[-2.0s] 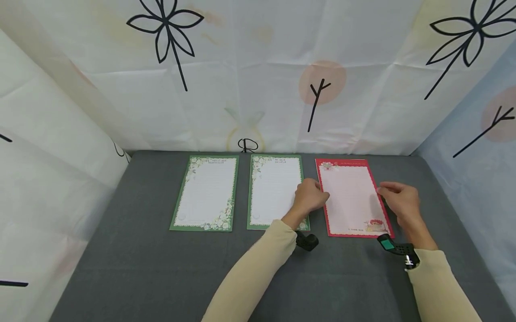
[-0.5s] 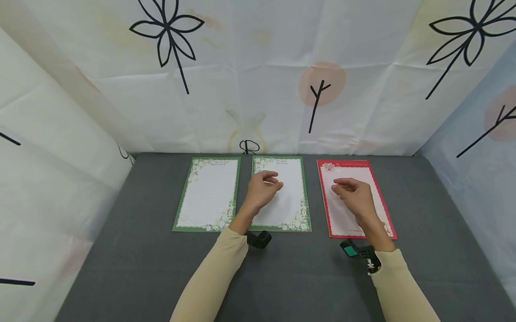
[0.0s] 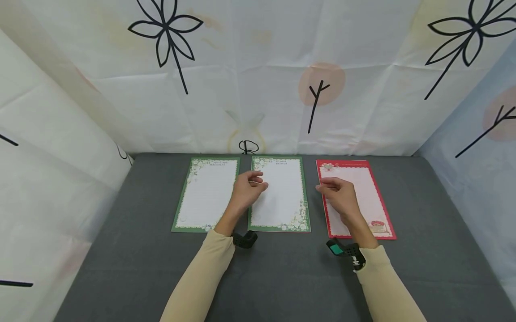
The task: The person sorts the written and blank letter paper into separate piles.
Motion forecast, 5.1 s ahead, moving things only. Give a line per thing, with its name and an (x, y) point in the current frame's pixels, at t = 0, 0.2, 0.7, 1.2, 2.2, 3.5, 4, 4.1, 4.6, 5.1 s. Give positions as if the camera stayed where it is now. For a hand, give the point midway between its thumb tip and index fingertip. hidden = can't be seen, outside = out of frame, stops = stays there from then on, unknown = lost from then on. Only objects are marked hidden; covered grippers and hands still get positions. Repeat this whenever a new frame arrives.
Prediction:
green-bordered letter paper: (278, 192) (278, 192) (278, 192) (278, 192) (278, 192) (279, 187) (279, 180) (279, 179) (277, 177) (270, 176)
left hand: (264, 180) (259, 181) (254, 182) (254, 183) (255, 185) (252, 181) (250, 177) (250, 176) (246, 174) (239, 173)
right hand: (319, 184) (314, 185) (304, 185) (302, 186) (301, 186) (304, 183) (307, 179) (307, 179) (307, 177) (301, 177)

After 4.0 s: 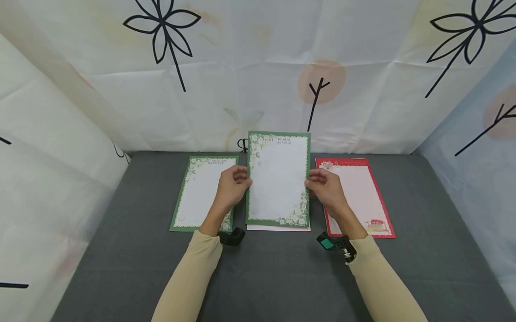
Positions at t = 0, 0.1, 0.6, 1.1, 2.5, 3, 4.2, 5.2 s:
green-bordered letter paper: (278, 179) (278, 178) (277, 176) (270, 175) (240, 181) (229, 182) (210, 187) (209, 190)
left hand: (249, 176) (249, 175) (245, 173) (238, 172) (207, 176) (197, 177) (180, 180) (179, 181)
right hand: (306, 178) (307, 177) (306, 176) (300, 176) (267, 182) (257, 182) (237, 184) (232, 185)

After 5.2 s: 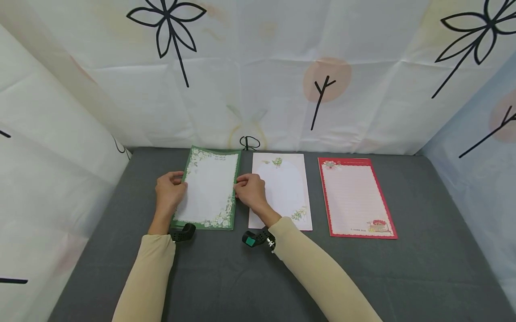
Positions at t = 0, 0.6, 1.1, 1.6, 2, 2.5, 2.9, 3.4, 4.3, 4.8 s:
left hand: (180, 178) (179, 181) (181, 182) (181, 182) (181, 180) (191, 173) (207, 174) (229, 176) (259, 181) (262, 183)
right hand: (234, 183) (234, 184) (235, 184) (235, 185) (236, 184) (240, 181) (248, 177) (260, 176) (288, 180) (299, 181)

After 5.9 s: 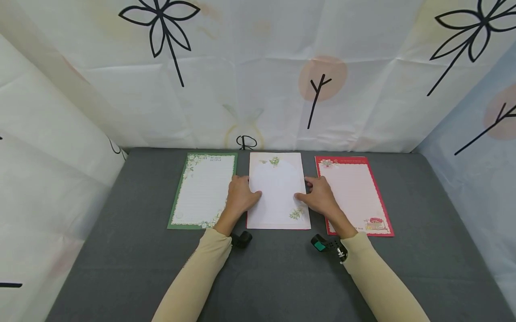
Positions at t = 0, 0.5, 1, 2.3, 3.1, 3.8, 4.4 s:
white letter paper with green sprigs: (277, 190) (277, 189) (277, 189) (286, 177) (306, 179) (323, 181) (335, 181)
left hand: (253, 185) (252, 182) (250, 179) (255, 173) (275, 175) (291, 177) (302, 177)
right hand: (301, 187) (300, 185) (302, 182) (316, 173) (337, 176) (356, 177) (367, 175)

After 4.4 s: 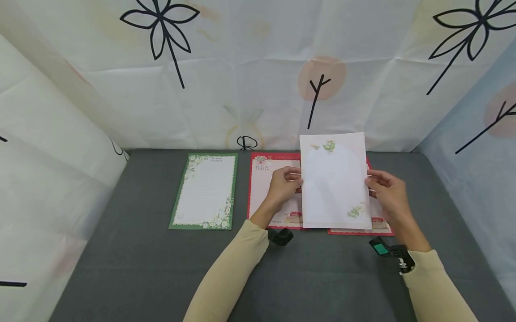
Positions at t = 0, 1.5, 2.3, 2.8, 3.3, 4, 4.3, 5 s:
white letter paper with green sprigs: (335, 181) (355, 189) (353, 192) stops
left hand: (302, 177) (323, 184) (323, 188) (322, 190) (323, 190) (313, 181) (300, 178) (279, 174)
right hand: (367, 175) (387, 180) (384, 184) (382, 188) (382, 188) (375, 182) (365, 179) (329, 178)

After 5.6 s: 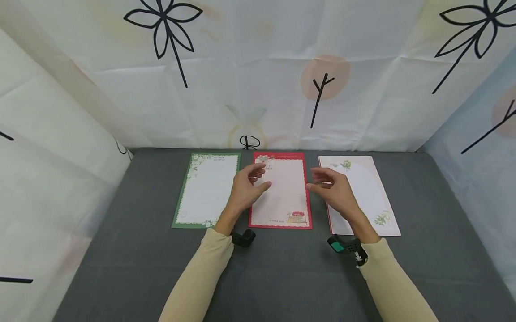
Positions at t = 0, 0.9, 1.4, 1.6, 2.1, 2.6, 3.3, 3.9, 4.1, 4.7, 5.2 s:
red-bordered letter paper with writing: (280, 190) (280, 190) (280, 189) (280, 189) (280, 189) (280, 188) (281, 183) (283, 176) (282, 175) (276, 171) (263, 171)
left hand: (267, 175) (257, 180) (255, 183) (256, 184) (256, 185) (255, 182) (253, 177) (253, 175) (251, 174) (244, 170) (233, 169)
right hand: (309, 179) (296, 182) (301, 185) (301, 186) (302, 187) (302, 184) (308, 178) (312, 175) (312, 175) (306, 172) (294, 171)

